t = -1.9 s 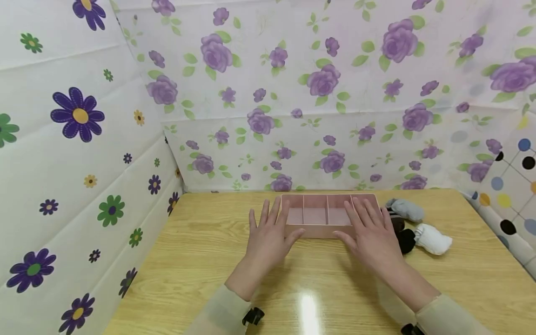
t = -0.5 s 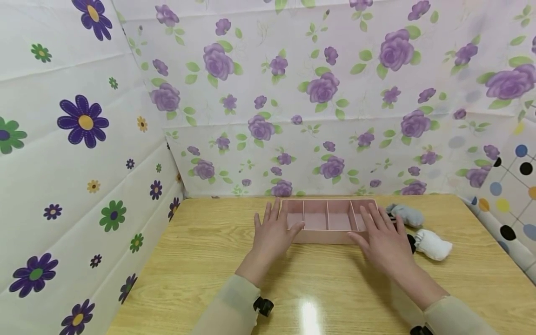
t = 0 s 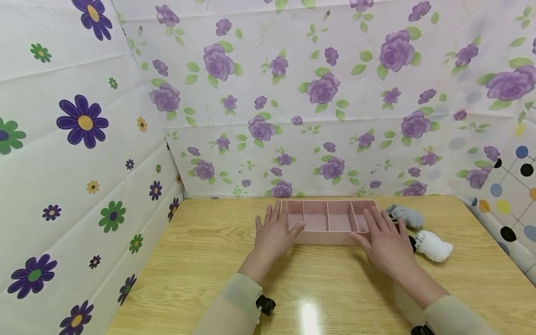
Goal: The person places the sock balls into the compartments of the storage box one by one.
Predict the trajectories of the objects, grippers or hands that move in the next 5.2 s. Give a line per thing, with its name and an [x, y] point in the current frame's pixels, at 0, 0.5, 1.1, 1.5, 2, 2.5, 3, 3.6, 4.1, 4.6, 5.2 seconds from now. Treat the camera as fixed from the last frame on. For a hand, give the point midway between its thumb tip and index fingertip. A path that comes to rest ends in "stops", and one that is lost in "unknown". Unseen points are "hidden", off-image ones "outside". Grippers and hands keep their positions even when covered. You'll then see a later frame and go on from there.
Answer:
pink divided storage box: [329, 222] [329, 223] [325, 222] [320, 223] [314, 223] [310, 225] [305, 227] stops
right hand: [352, 219] [352, 222] [351, 223] [347, 226] [340, 229] [338, 232] [333, 234] [336, 228] [356, 224] [377, 225] [384, 236]

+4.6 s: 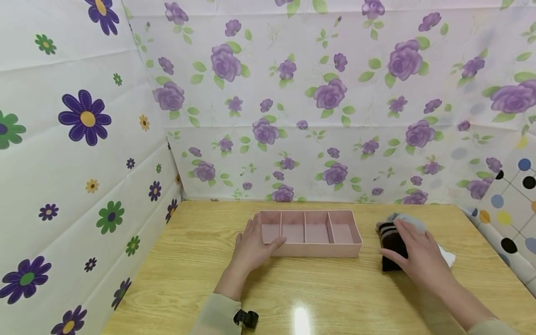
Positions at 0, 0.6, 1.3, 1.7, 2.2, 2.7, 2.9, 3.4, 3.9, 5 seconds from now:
black sock ball: [394, 261] [394, 261] [394, 261] [399, 258] [399, 259] [395, 253] [389, 248] [380, 235] [366, 223] [344, 219]
right hand: [381, 233] [387, 243] [386, 252] [388, 253] [389, 258] [386, 251] [381, 246] [371, 232] [359, 220] [342, 214]

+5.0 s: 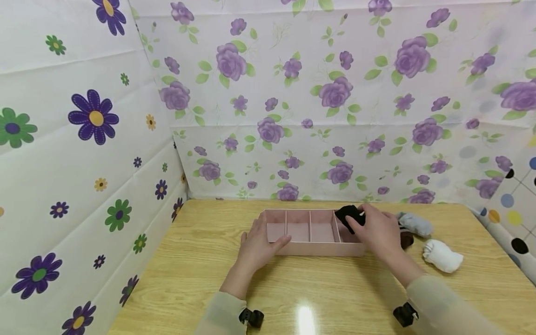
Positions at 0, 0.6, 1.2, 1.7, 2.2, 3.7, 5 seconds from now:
black sock ball: [350, 218] [349, 230] stops
brown striped sock ball: [405, 238] [405, 238] [405, 238] [405, 238] [405, 238] [397, 239] [395, 241]
right hand: [347, 213] [342, 215] [359, 214] [374, 217] [380, 224] [381, 237] [381, 237]

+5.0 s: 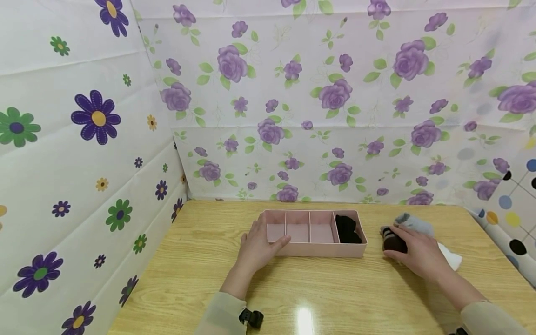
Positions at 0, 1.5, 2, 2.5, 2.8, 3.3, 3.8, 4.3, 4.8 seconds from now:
brown striped sock ball: [394, 241] [376, 223] [358, 219] [341, 220] [332, 222] [326, 226] [324, 227] [322, 233] [322, 233]
right hand: [381, 238] [365, 220] [348, 215] [332, 216] [323, 217] [316, 221] stops

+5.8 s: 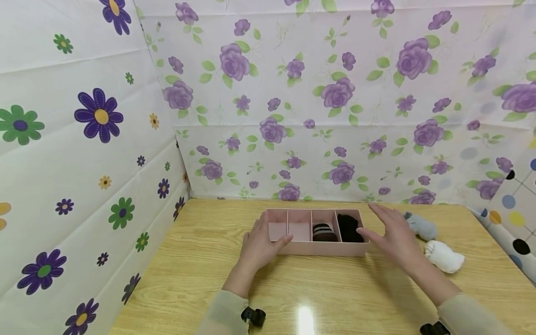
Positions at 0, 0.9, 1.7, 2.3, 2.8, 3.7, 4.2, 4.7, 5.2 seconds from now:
gray sock ball: [420, 226] [420, 226] [410, 223] [406, 227] [401, 229] [401, 229] [400, 223] [393, 215] [375, 210]
right hand: [357, 214] [386, 212] [397, 219] [396, 223] [394, 227] [393, 228] [391, 221] [385, 213] [367, 208]

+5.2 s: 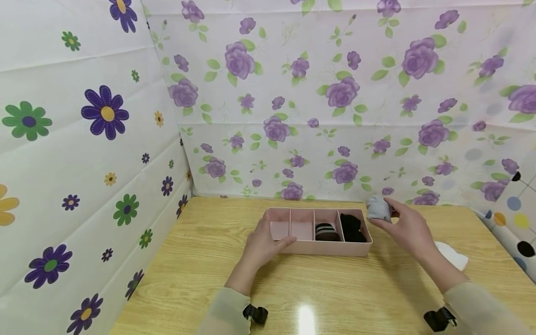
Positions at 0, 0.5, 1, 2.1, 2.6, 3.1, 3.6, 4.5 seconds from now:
gray sock ball: [379, 209] [360, 209] [340, 211] [312, 219] [303, 220] [302, 229] stops
right hand: [370, 208] [353, 206] [335, 208] [307, 215] [299, 217] [297, 218] [302, 217] [340, 219]

